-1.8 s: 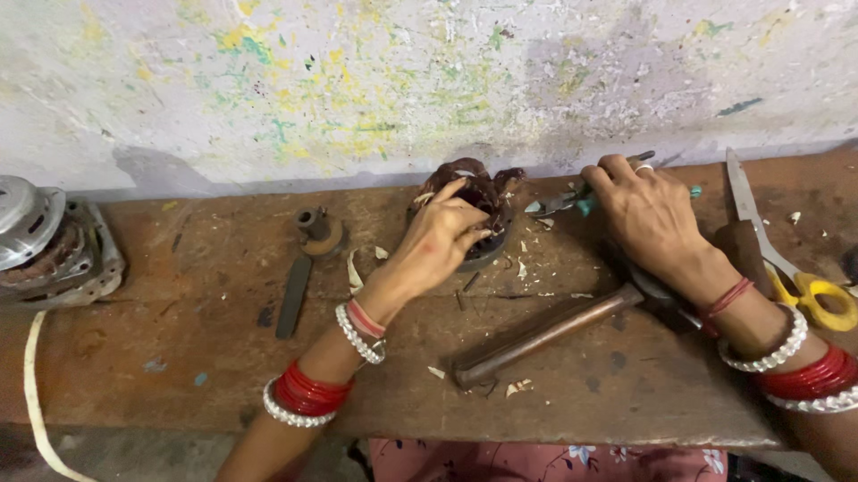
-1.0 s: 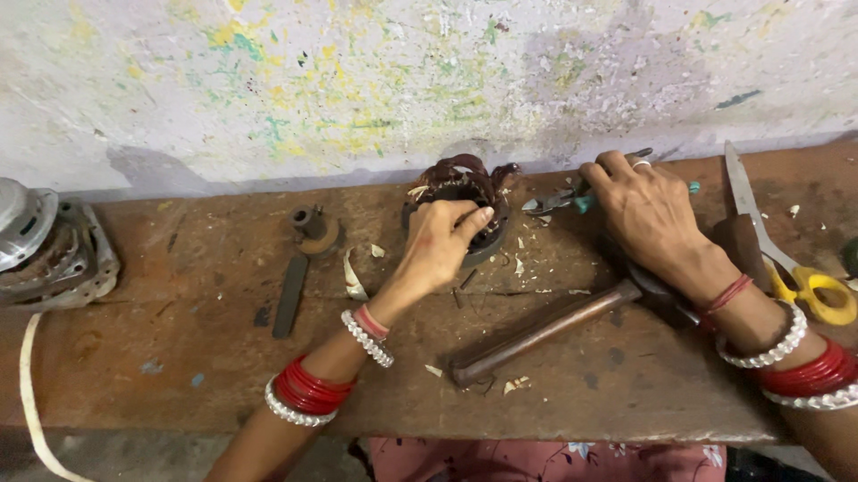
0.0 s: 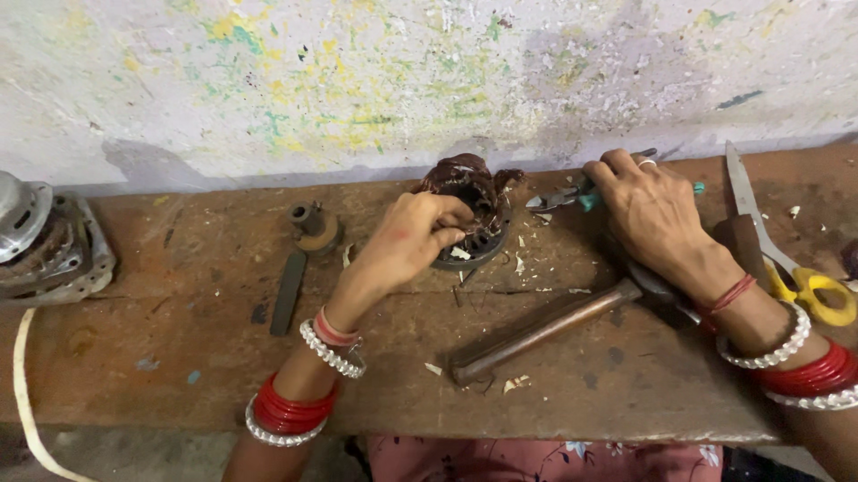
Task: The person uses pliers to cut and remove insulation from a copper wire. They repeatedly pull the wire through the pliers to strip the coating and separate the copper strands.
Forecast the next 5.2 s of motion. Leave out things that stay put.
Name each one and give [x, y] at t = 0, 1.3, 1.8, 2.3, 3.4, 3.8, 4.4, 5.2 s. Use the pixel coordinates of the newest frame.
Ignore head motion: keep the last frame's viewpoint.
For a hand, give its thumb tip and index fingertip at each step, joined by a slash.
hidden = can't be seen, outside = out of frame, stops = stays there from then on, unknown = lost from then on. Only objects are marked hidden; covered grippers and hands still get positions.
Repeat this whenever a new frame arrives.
green-handled cutting pliers: [591, 194] [591, 196] [582, 201] [579, 201] [579, 200] [568, 202] [564, 217] [564, 225]
left hand: [463, 236]/[472, 217] [439, 233]/[477, 210] [451, 233]/[477, 207] [488, 233]/[481, 208] [501, 235]/[480, 219] [503, 261]/[486, 216] [507, 254]/[496, 213] [502, 252]/[489, 220]
right hand: [617, 196]/[593, 169] [617, 195]/[593, 169] [610, 196]/[580, 167] [603, 194]/[582, 163] [601, 194]/[583, 165] [591, 203]/[582, 177] [582, 218]/[593, 197] [576, 242]/[579, 210]

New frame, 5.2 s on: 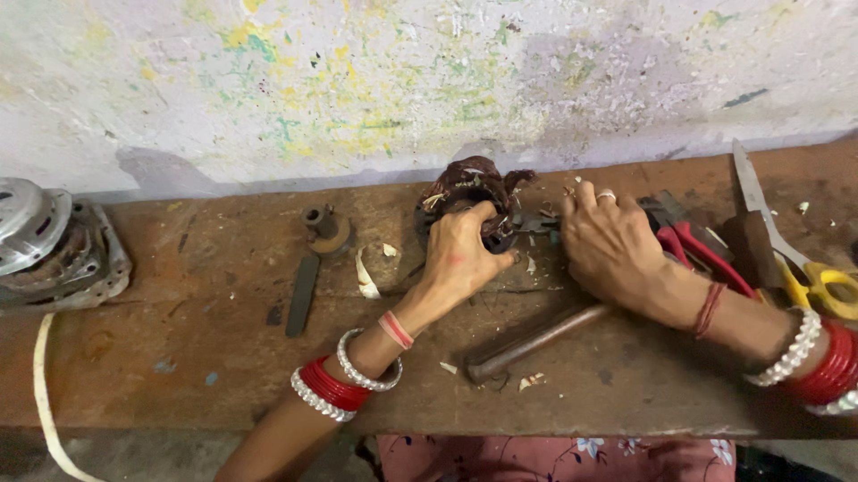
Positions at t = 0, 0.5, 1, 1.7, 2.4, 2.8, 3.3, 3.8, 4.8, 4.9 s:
green-handled cutting pliers: [574, 225] [566, 230] [566, 226] [579, 215] [573, 219] [576, 216] [577, 218] [577, 220] [576, 212] [600, 200]
left hand: [512, 253]/[499, 221] [517, 257]/[496, 214] [504, 214]/[495, 229] [500, 214]/[490, 223] [494, 212]/[489, 217] [491, 210]/[486, 220] [491, 211]/[488, 217] [505, 213]/[492, 226] [488, 205]/[485, 210] [489, 212]/[482, 212]
right hand: [586, 242]/[588, 210] [589, 249]/[559, 215] [596, 255]/[585, 210] [588, 227]/[596, 186] [584, 230]/[590, 211] [580, 212]/[586, 193] [575, 223]/[578, 184] [581, 226]/[579, 200] [576, 235]/[575, 176] [583, 224]/[559, 179]

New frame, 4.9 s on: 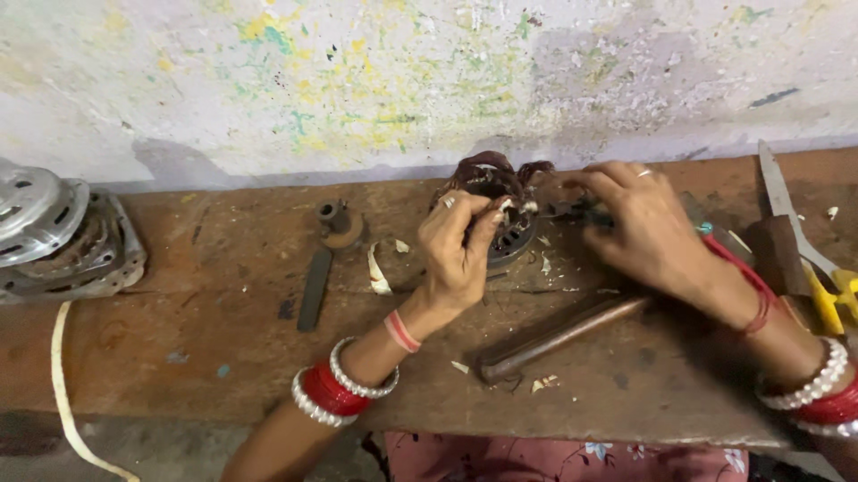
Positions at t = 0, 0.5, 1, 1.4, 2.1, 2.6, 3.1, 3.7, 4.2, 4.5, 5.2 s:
small bundle of copper wire with white insulation: [512, 205] [536, 224] [549, 217] [548, 230] [547, 232] [548, 230] [551, 221] [548, 220] [541, 214] [544, 219] [550, 214]
left hand: [497, 213]/[490, 212] [522, 214]/[536, 232] [535, 235]/[541, 216] [537, 231]/[547, 242] [533, 238]/[543, 234] [537, 232]/[551, 235] [528, 225]/[546, 231] [537, 235]/[544, 215] [526, 223]/[535, 214] [538, 240]/[546, 219] [532, 227]/[550, 227]
right hand: [594, 224]/[569, 178] [557, 237]/[555, 215] [561, 230]/[557, 208] [557, 234]/[554, 231] [560, 233]/[551, 207] [582, 228]/[565, 211] [592, 196]/[572, 180] [563, 228]/[562, 210] [576, 214]/[574, 195] [578, 205]/[586, 210] [568, 233]/[568, 207]

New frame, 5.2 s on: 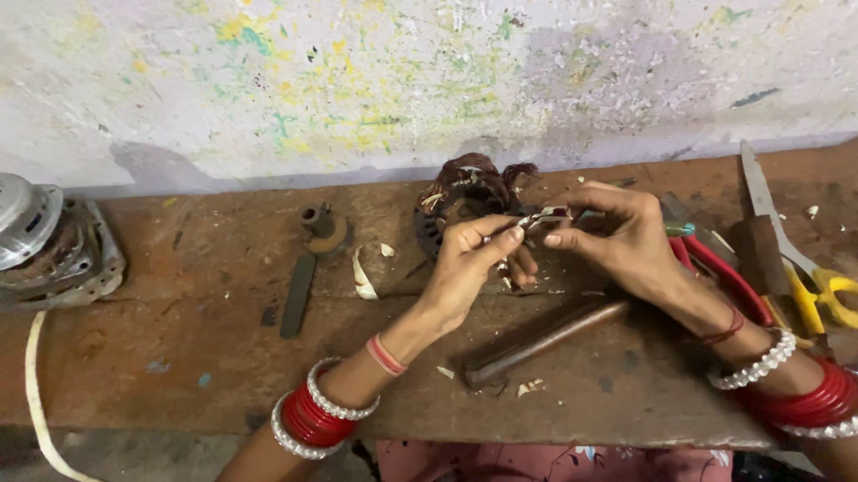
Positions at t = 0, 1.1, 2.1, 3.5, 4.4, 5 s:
green-handled cutting pliers: [601, 208] [601, 208] [601, 208] [659, 181] [581, 204] [652, 149]
motor stator with copper windings: [468, 209] [468, 209] [468, 209] [469, 212] [408, 204] [401, 214]
wooden-handled hammer: [586, 321] [586, 321] [586, 321] [586, 321] [527, 284] [519, 254]
left hand: [515, 233]/[534, 233] [531, 260]/[527, 234] [541, 266]/[530, 247] [502, 259]/[486, 241] [447, 244]/[423, 240] [521, 248]/[523, 231]
right hand: [552, 239]/[552, 212] [567, 207]/[544, 224] [610, 168]/[594, 175] [633, 210]/[655, 198] [576, 232]/[602, 194] [618, 165]/[620, 169]

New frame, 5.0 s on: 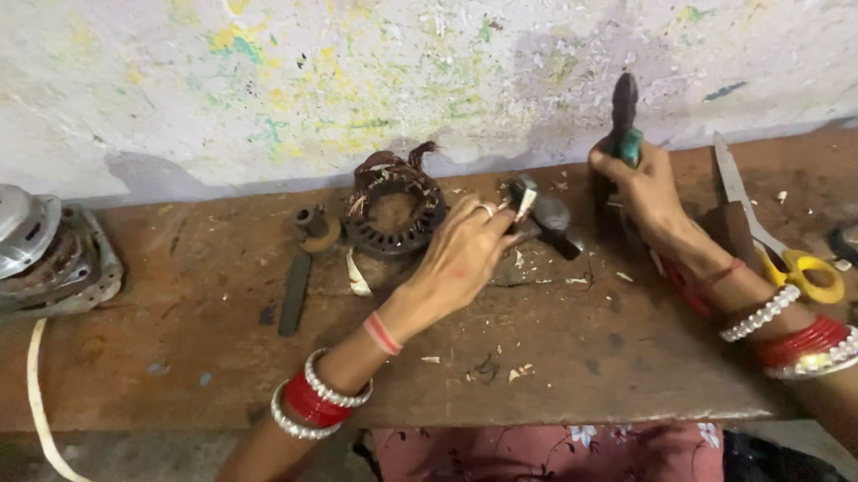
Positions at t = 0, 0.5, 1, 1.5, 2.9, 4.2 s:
green-handled cutting pliers: [626, 139] [604, 171] [593, 184] [584, 204] [618, 168] [615, 172]
small bundle of copper wire with white insulation: [523, 205] [535, 199] [530, 206] [537, 219] [536, 213] [531, 201]
left hand: [506, 237]/[507, 221] [540, 235]/[535, 194] [514, 225]/[516, 210] [522, 239]/[524, 224] [520, 238]/[524, 225] [511, 217]/[510, 213]
right hand: [596, 157]/[599, 161] [621, 185]/[607, 147] [629, 209]/[605, 164] [633, 218]/[604, 181] [640, 189]/[624, 153] [644, 186]/[628, 157]

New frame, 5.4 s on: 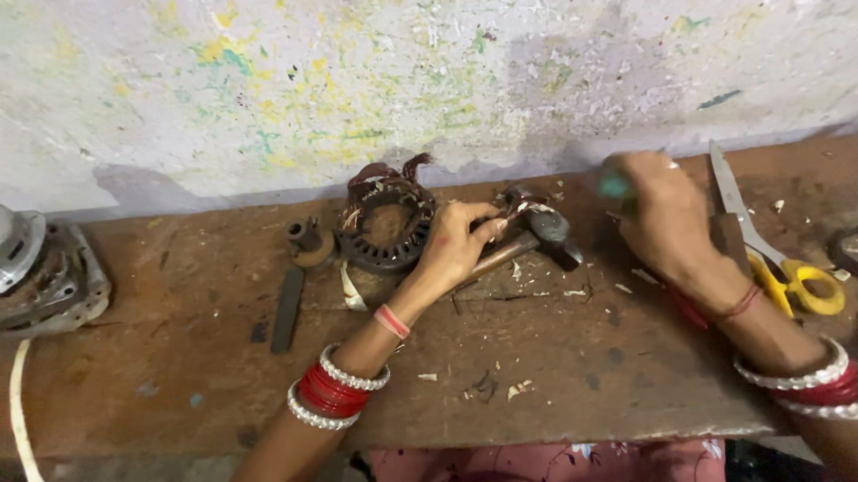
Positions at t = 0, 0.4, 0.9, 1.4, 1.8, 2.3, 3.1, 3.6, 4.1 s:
green-handled cutting pliers: [611, 183] [586, 204] [616, 184] [602, 184] [641, 166] [579, 209] [612, 182] [593, 204] [617, 185]
left hand: [501, 224]/[500, 224] [500, 225]/[501, 219] [505, 225]/[503, 219] [505, 228]/[508, 211] [508, 228]/[511, 218] [513, 231]/[513, 224] [514, 229]/[511, 221] [510, 228]/[510, 212] [502, 218]/[504, 204]
right hand: [626, 194]/[603, 175] [639, 207]/[609, 186] [634, 196]/[609, 178] [635, 202]/[612, 180] [640, 190]/[632, 153] [622, 232]/[596, 189] [633, 195]/[618, 170] [639, 203]/[616, 186] [642, 197]/[621, 175]

